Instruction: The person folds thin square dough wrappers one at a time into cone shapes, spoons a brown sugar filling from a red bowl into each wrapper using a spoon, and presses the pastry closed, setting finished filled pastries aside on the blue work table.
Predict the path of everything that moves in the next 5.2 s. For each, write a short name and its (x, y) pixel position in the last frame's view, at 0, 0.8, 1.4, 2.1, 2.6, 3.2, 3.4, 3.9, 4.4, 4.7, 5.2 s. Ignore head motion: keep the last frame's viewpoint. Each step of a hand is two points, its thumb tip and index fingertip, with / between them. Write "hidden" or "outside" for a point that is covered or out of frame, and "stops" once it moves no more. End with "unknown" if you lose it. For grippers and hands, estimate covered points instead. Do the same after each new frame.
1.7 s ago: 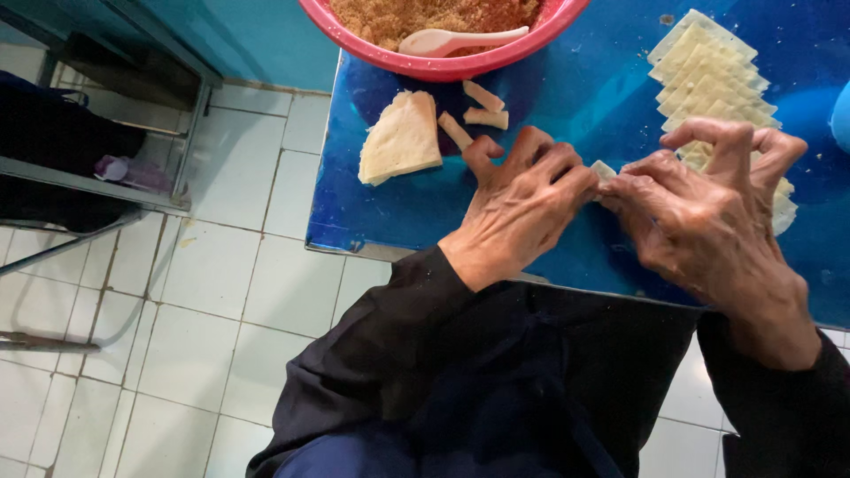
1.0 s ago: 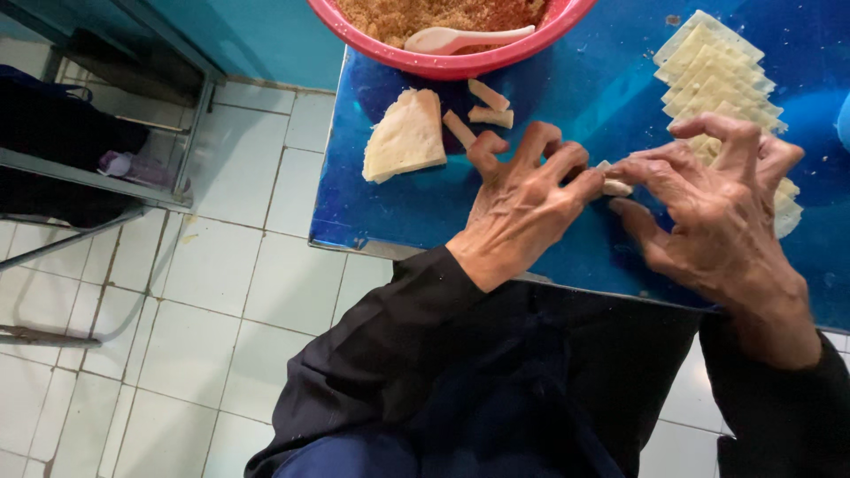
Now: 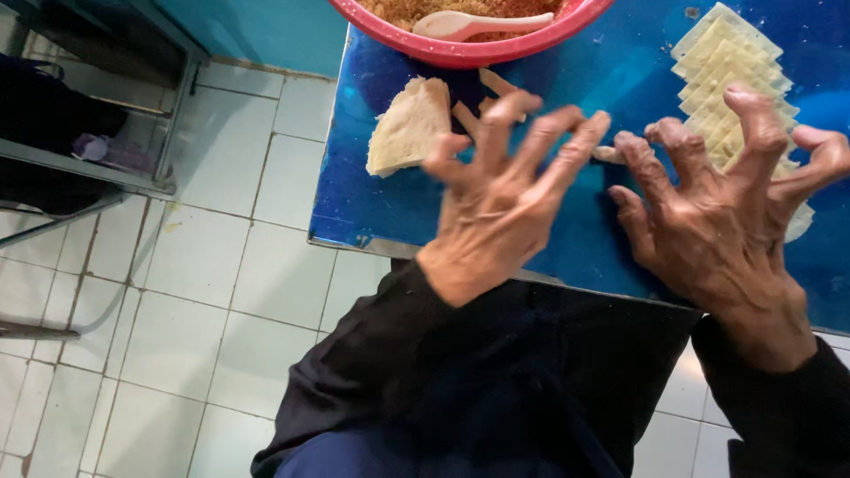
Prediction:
small rolled pastry: (610, 155) (476, 131) (493, 113) stops
thin dough wrapper: hidden (746, 228) (746, 228) (847, 189) (830, 138) (614, 213) (614, 209) (619, 210) (613, 215) stops
left hand: (556, 172)/(588, 119) (471, 172)/(460, 121) (553, 238)/(568, 201) (671, 258)/(699, 210) (637, 226)/(693, 150) (553, 222)/(563, 222) (558, 221)/(567, 220) (554, 227)/(571, 220) (554, 232)/(573, 222) stops
right hand: (623, 189)/(641, 147) (507, 124)/(524, 102) (762, 242)/(778, 227) outside (832, 156)/(831, 154) (647, 243)/(654, 234) (708, 129)/(702, 115) (656, 180)/(672, 164) (649, 216)/(653, 204) (649, 216)/(647, 206) (666, 240)/(648, 224)

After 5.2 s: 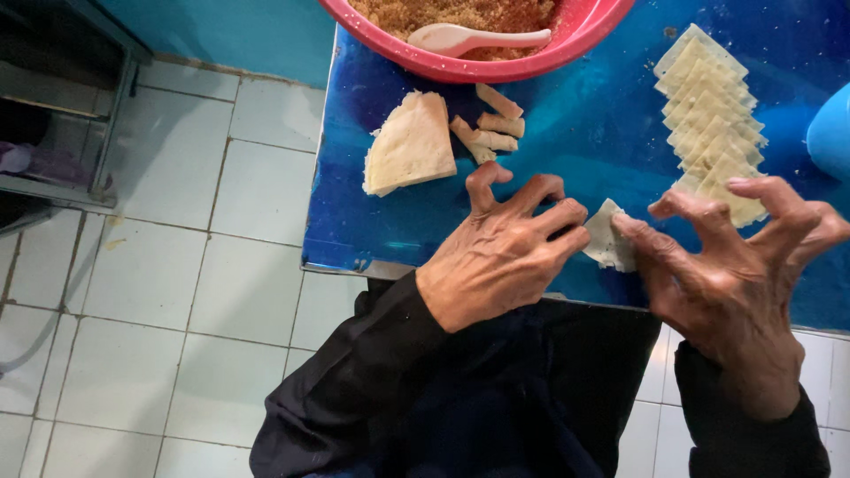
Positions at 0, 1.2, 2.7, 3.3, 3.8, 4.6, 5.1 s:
white plastic spoon: (471, 40) (471, 40) outside (500, 22) outside outside (645, 34)
left hand: (555, 252)/(572, 244) (552, 240)/(576, 217) (560, 237)/(580, 210) (555, 239)/(569, 224) (557, 233)/(568, 227) (554, 236)/(566, 227) (556, 240)/(565, 237)
right hand: (649, 250)/(633, 235) (616, 10)/outside outside outside outside outside (759, 30)/(728, 35)

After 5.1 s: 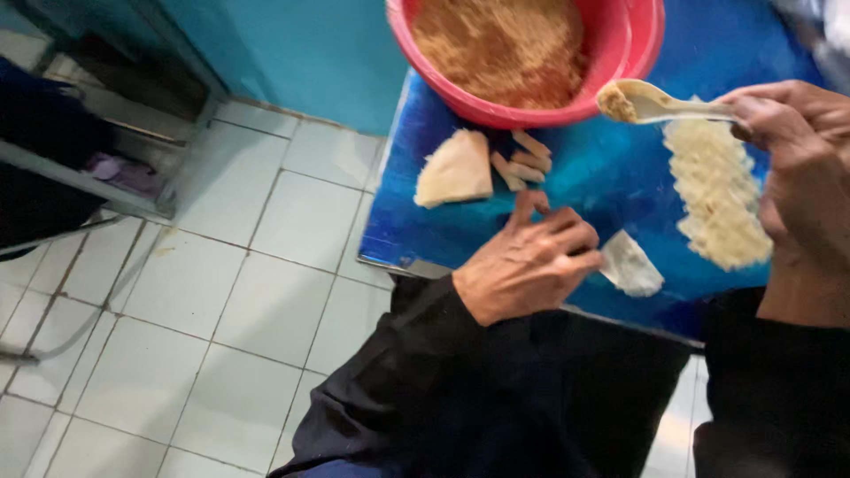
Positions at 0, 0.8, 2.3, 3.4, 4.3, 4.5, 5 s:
white plastic spoon: (657, 105) (660, 277) (676, 284) (678, 284) (496, 105) stops
left hand: (580, 269)/(588, 266) (581, 276)/(592, 272) (592, 284)/(592, 279) (582, 282)/(600, 275) (571, 273)/(596, 268) (570, 278)/(597, 272) (588, 284)/(619, 277)
right hand: (752, 109)/(728, 111) (719, 297)/(716, 288) (745, 317)/(736, 312) (745, 320)/(739, 316) (667, 233)/(673, 211) (661, 297)/(675, 287) (647, 295)/(659, 283)

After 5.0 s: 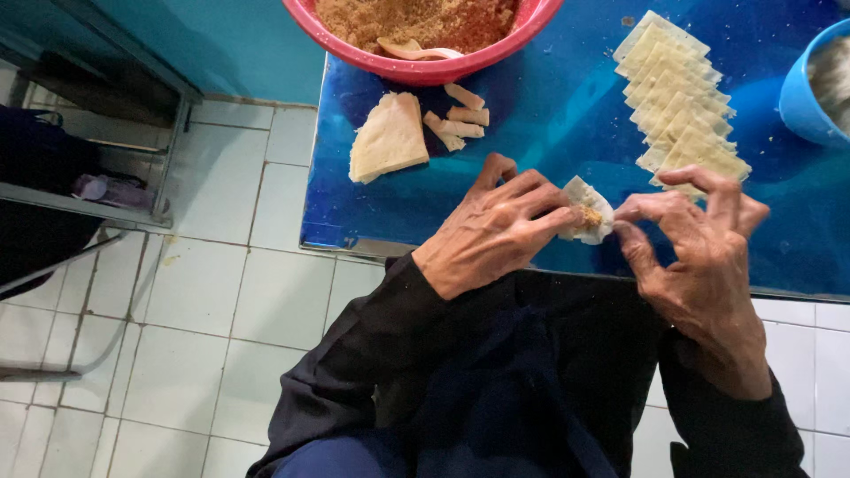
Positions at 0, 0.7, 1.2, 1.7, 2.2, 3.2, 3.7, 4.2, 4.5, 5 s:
thin dough wrapper: (587, 212) (585, 210) (582, 198) (582, 199) (580, 193) (587, 188) (582, 182) (574, 145) (462, 109) (448, 98)
left hand: (550, 226)/(577, 214) (562, 232)/(574, 217) (566, 215)/(577, 202) (571, 219)/(577, 198) (568, 217)/(574, 197) (563, 201)/(572, 189) (556, 187)/(582, 144) (441, 162)/(430, 91) (441, 164)/(427, 93) (463, 182)/(464, 124)
right hand: (614, 229)/(623, 214) (587, 256)/(593, 223) (597, 219)/(597, 200) (601, 215)/(596, 197) (587, 213)/(593, 195) (594, 205)/(600, 184) (615, 197)/(602, 173) (589, 157)/(588, 136) (503, 126)/(511, 104) (693, 198)/(706, 180)

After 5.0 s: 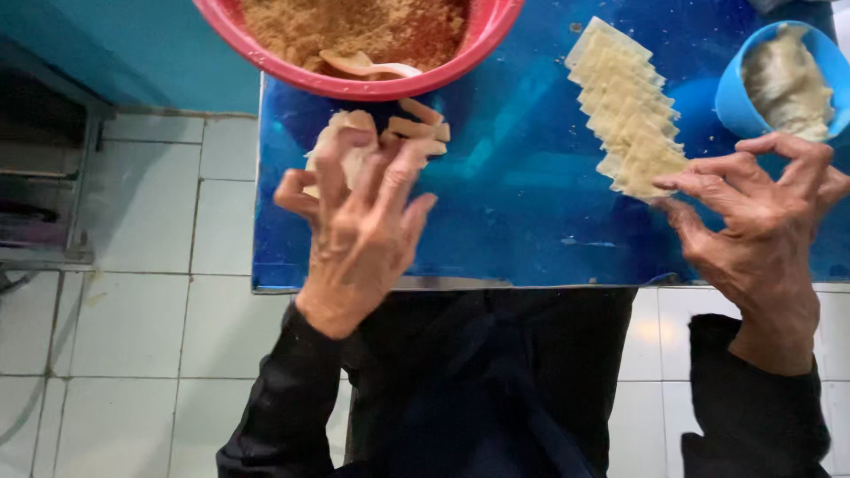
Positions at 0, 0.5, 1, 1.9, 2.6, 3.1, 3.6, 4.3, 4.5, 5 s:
thin dough wrapper: (651, 174) (659, 171) (726, 100) (529, 202) (523, 194) stops
white plastic spoon: (369, 66) (369, 66) (369, 66) (369, 66) (369, 66) (369, 66) (410, 46) outside outside outside
left hand: (434, 202)/(434, 144) (600, 235)/(621, 184) (600, 235)/(617, 189) (491, 215)/(500, 211) (495, 218)/(500, 206) (497, 217)/(508, 203) (501, 214)/(512, 200) (500, 215)/(501, 212) (498, 219)/(503, 211) (508, 220)/(508, 211)
right hand: (650, 198)/(661, 181) (666, 175)/(676, 170) (743, 109)/(746, 109) (563, 129)/(572, 124) (470, 40)/(480, 17) (426, 41)/(412, 16) (443, 43)/(443, 37) outside outside outside

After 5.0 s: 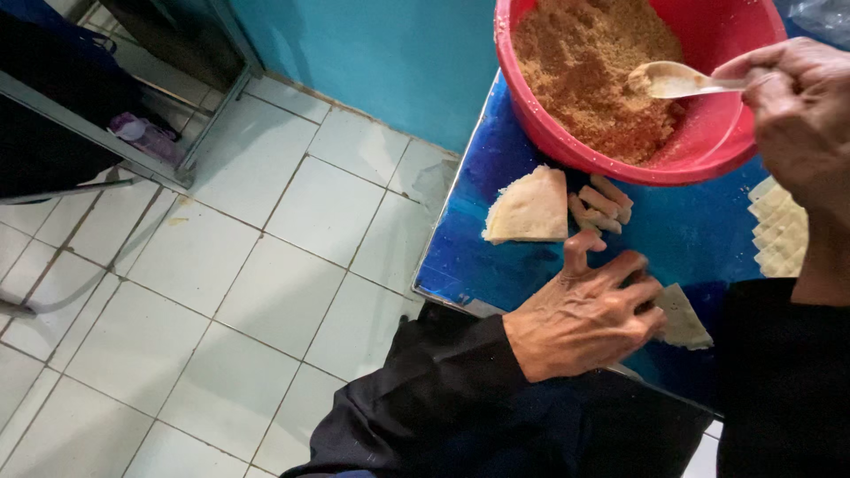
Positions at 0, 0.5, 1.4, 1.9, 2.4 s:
thin dough wrapper: (681, 320) (681, 320) (680, 338) (682, 340) (687, 344)
white plastic spoon: (688, 82) (783, 229) (706, 342) (746, 336) (683, 155)
left hand: (636, 330)/(639, 321) (625, 332)/(635, 333) stops
right hand: (765, 70)/(727, 76) outside/(818, 232) (740, 368)/(747, 357) (780, 364)/(786, 358) (702, 167)/(713, 148)

